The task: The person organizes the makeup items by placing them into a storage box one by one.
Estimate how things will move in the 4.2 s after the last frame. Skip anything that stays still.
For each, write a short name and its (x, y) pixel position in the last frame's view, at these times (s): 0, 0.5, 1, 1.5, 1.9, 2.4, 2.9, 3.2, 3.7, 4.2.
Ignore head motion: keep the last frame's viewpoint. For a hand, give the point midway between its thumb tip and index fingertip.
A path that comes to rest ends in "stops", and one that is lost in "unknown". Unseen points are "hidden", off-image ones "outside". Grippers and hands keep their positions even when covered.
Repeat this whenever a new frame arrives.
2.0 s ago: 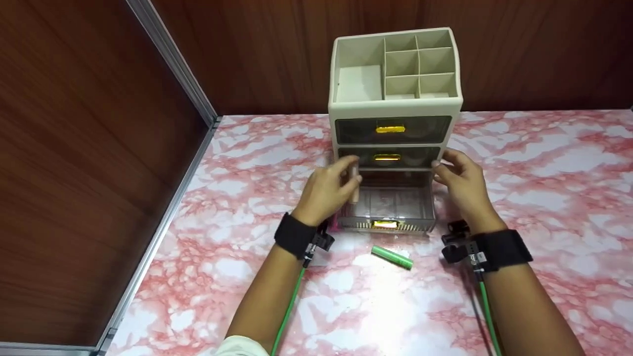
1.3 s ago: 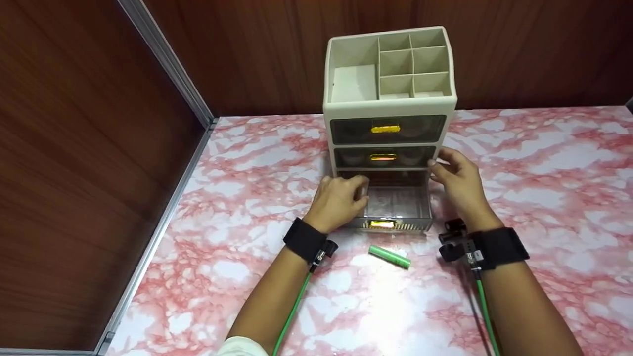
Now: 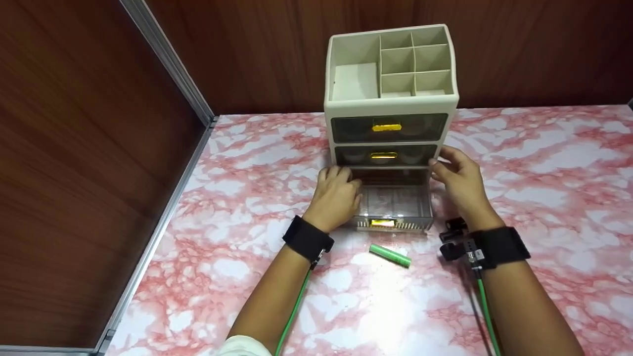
left hand: (364, 187) (361, 189) (361, 193) (360, 192) (361, 185) (331, 186) (329, 200) (329, 206) (327, 206) (328, 200)

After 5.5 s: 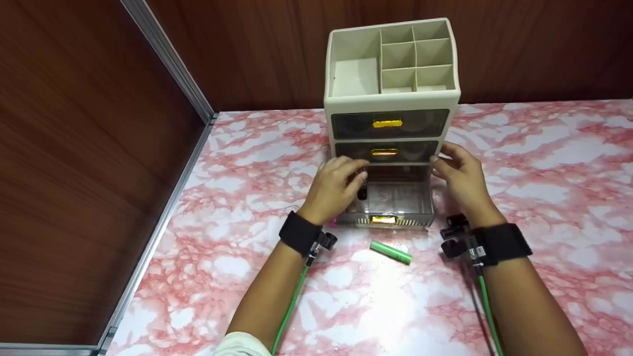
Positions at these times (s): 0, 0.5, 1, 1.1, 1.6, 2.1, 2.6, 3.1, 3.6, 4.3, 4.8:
glossy black lipstick: (362, 189) (364, 193) (368, 199) (367, 202) (366, 206) (365, 206) (365, 206) (364, 207) (368, 202) stops
left hand: (371, 165) (376, 170) (378, 176) (379, 178) (378, 184) (374, 183) (372, 189) (371, 191) (361, 179) (336, 198) (335, 205)

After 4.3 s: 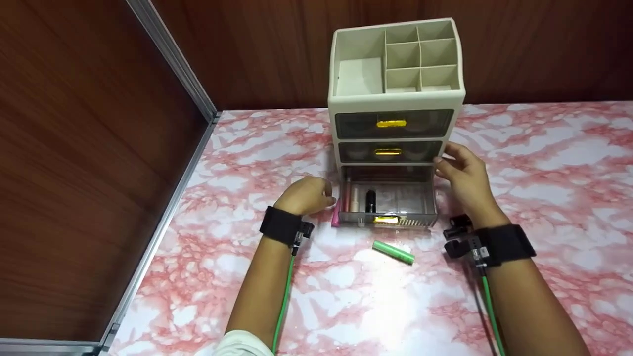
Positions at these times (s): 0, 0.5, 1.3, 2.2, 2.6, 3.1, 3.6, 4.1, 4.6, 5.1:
pink lip balm tube: (335, 216) (335, 217) (324, 204) (364, 184) (392, 185) (397, 193) (388, 196) hidden hidden hidden
left hand: (338, 198) (337, 205) (333, 197) (376, 171) (401, 174) (402, 191) (393, 195) (384, 196) (386, 192) (393, 190)

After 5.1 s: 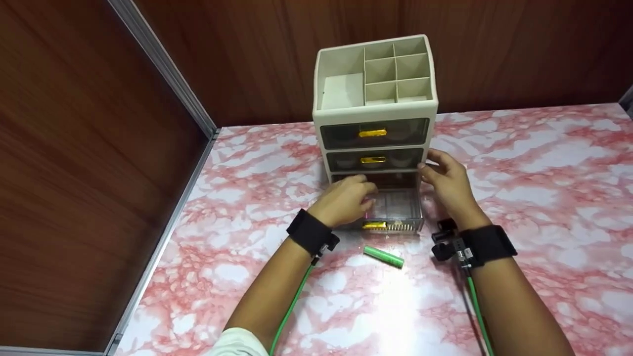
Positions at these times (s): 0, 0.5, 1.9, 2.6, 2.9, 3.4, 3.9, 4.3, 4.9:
green lip balm tube: (384, 256) (384, 256) (384, 256) (384, 258) (387, 258) (379, 254) (377, 234) (371, 201) (377, 201)
left hand: (380, 196) (383, 211) (376, 250) (376, 254) (383, 248) (388, 240) (383, 222) (374, 190) (387, 184)

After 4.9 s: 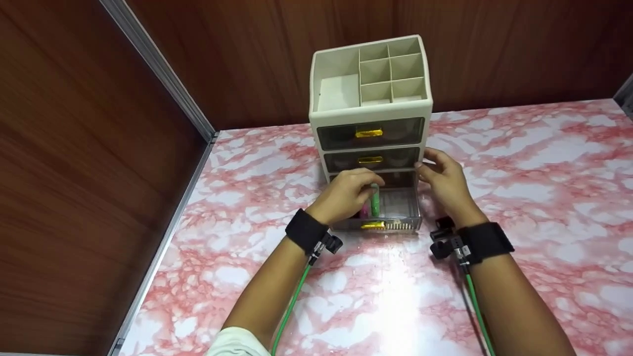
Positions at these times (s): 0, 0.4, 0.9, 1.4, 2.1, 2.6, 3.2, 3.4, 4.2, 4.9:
left hand: (385, 184) (387, 187) (388, 189) (386, 195) (384, 197) (384, 195) (381, 177) (371, 164) (315, 137) (321, 139)

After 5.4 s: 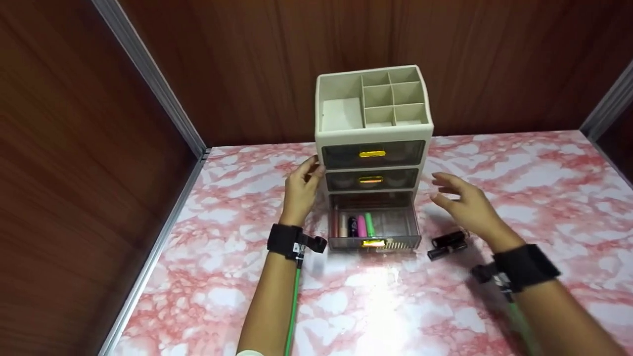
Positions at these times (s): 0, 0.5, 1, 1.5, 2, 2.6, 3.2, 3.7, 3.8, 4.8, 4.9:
dark gray lipstick with metallic band: (447, 250) (447, 250) (443, 251) (446, 264) (442, 270) (434, 246) (415, 223) (409, 206) (407, 205) (390, 210) (387, 208)
right hand: (436, 181) (450, 212) (452, 247) (451, 267) (443, 260) (430, 231) (419, 214) (406, 195) (405, 194) (390, 195) (389, 196)

